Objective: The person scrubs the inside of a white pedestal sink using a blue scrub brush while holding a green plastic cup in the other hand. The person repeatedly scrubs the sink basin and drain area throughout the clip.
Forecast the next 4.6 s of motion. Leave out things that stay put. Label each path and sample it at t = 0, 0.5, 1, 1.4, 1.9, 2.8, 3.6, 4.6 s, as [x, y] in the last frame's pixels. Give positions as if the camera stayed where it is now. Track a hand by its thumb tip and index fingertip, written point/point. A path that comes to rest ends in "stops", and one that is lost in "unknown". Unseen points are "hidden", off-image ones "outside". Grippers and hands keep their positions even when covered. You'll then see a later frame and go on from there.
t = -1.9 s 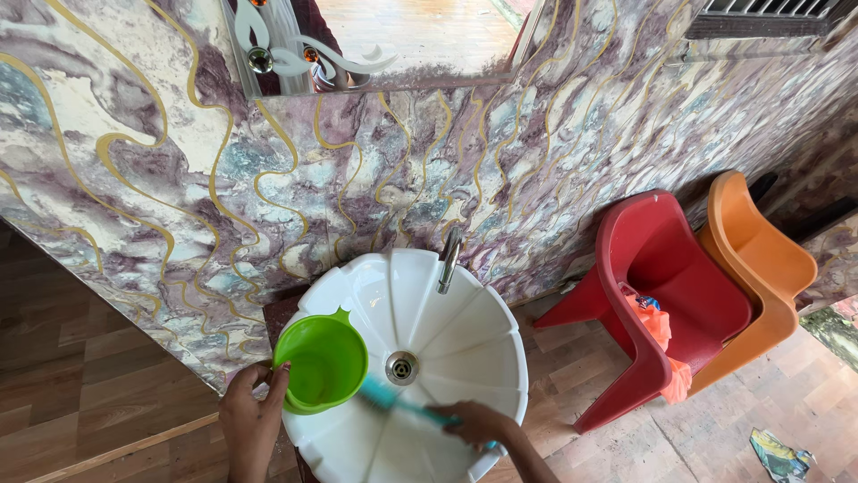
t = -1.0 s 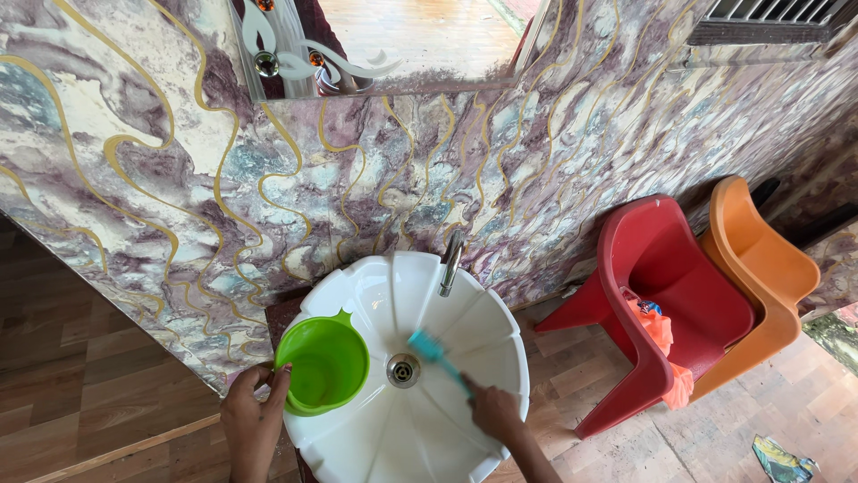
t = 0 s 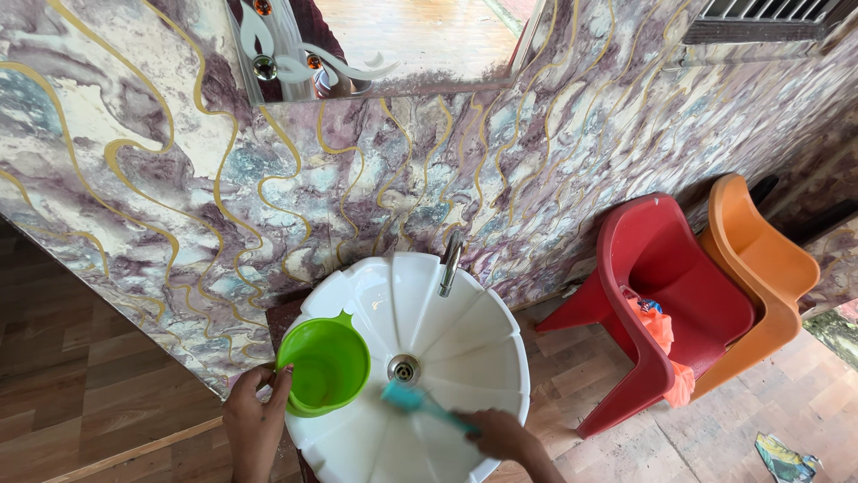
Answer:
blue scrub brush: [429, 408] [414, 439] [392, 443] [449, 353] [446, 339] [391, 409] [442, 356] [387, 443]
right hand: [467, 437]/[448, 409] [469, 461]/[447, 435] [444, 470]/[422, 443] [466, 402]/[465, 369] [454, 381]/[460, 353] [416, 424]/[402, 397] [464, 397]/[460, 367] [442, 465]/[424, 447]

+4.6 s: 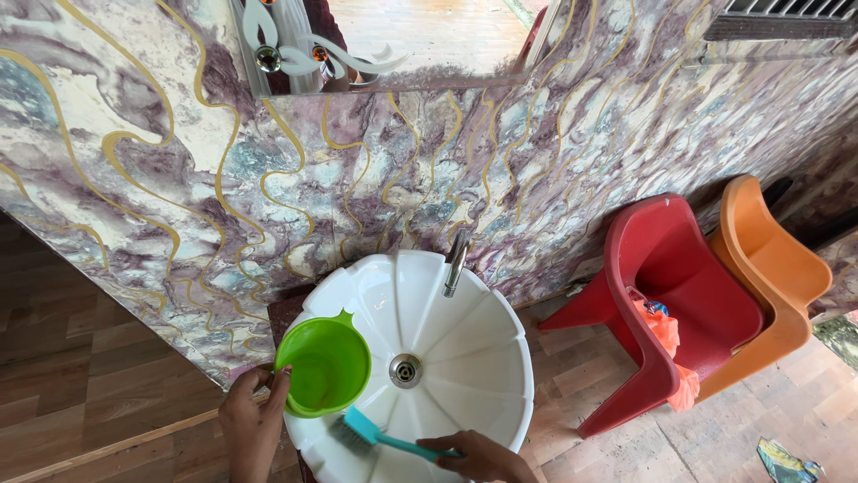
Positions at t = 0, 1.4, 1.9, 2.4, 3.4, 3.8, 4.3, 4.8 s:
blue scrub brush: [387, 440] [454, 351] [433, 356] [400, 372] [400, 379] [460, 335] [444, 358] [409, 405]
right hand: [443, 464]/[425, 445] [479, 394]/[477, 366] [460, 395]/[455, 365] [430, 406]/[421, 378] [425, 421]/[415, 391] [468, 384]/[473, 352] [465, 398]/[463, 366] [446, 438]/[432, 410]

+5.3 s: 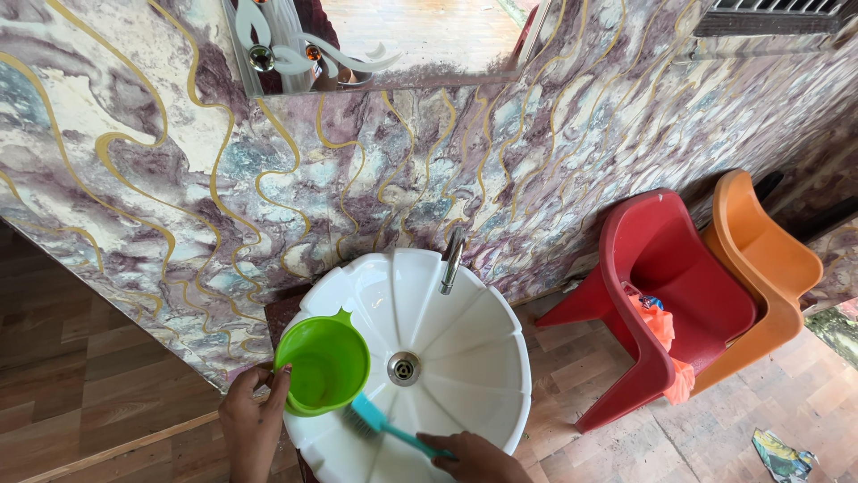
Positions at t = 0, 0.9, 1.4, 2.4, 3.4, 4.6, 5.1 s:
blue scrub brush: [394, 431] [440, 328] [411, 347] [395, 391] [415, 349] [397, 376] [433, 336]
right hand: [440, 458]/[424, 430] [447, 371]/[452, 345] [436, 380]/[435, 364] [415, 400]/[410, 394] [441, 387]/[436, 370] [425, 395]/[417, 378] [452, 374]/[452, 356]

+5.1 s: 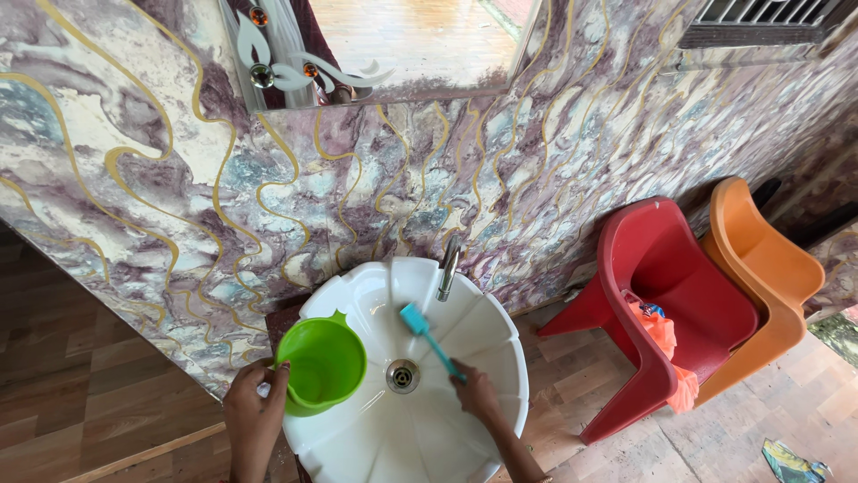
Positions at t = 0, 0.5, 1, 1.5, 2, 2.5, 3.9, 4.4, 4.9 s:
green plastic cup: [320, 364] [329, 327] [331, 311] [325, 308] [321, 311] [303, 346] [299, 352] stops
blue scrub brush: [430, 339] [420, 349] [395, 382] [393, 374] [398, 365] [404, 382] [432, 333] [399, 351] [378, 381]
left hand: [283, 364]/[277, 377] [308, 324]/[298, 336] [316, 304]/[305, 319] [311, 300]/[300, 310] [297, 305]/[289, 317] [262, 351]/[259, 348] [259, 361]/[262, 369] stops
right hand: [450, 377]/[450, 359] [443, 385]/[442, 365] [428, 408]/[420, 390] [421, 405]/[416, 385] [422, 398]/[418, 379] [436, 407]/[428, 393] [454, 369]/[452, 351] [430, 380]/[427, 362] [414, 400]/[405, 382]

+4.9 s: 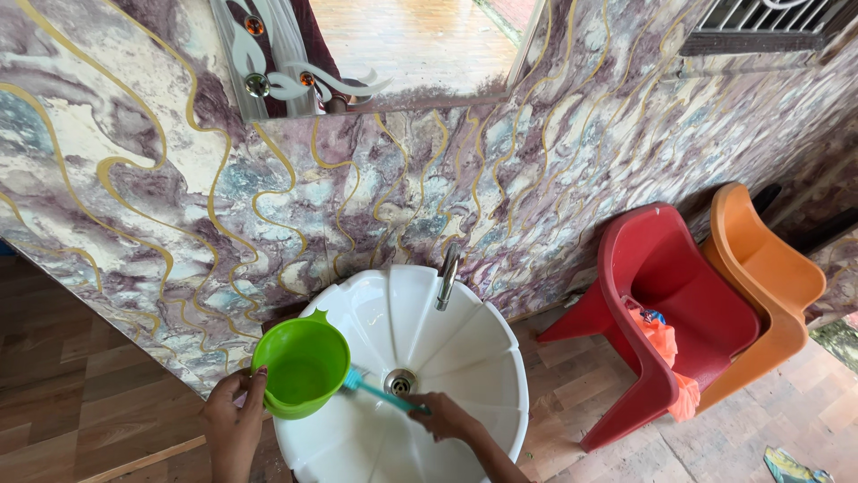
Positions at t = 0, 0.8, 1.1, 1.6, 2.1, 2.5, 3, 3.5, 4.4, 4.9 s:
blue scrub brush: [377, 392] [412, 352] [393, 359] [422, 336] [426, 332] [375, 392] [386, 369] [420, 337] [376, 391] [385, 352]
right hand: [413, 412]/[404, 393] [436, 388]/[436, 367] [420, 396]/[418, 375] [436, 373]/[440, 356] [443, 366]/[446, 350] [407, 413]/[398, 399] [414, 403]/[416, 401] [431, 377]/[437, 381] [407, 414]/[396, 392] [410, 391]/[405, 367]

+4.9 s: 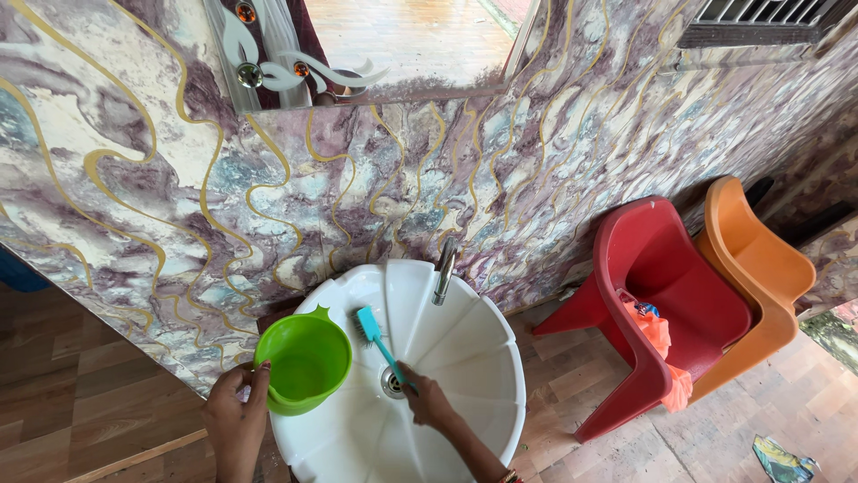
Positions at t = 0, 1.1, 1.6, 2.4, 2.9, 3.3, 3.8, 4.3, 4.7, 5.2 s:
blue scrub brush: [382, 347] [417, 392] [381, 383] [379, 383] [412, 326] [383, 355] [374, 390] [380, 348] [395, 340] [426, 332]
right hand: [408, 386]/[402, 363] [456, 412]/[440, 396] [411, 408]/[398, 389] [409, 410]/[398, 391] [434, 363]/[431, 341] [417, 386]/[406, 360] [407, 408]/[393, 387] [408, 382]/[400, 358] [418, 377]/[414, 351] [442, 374]/[445, 347]

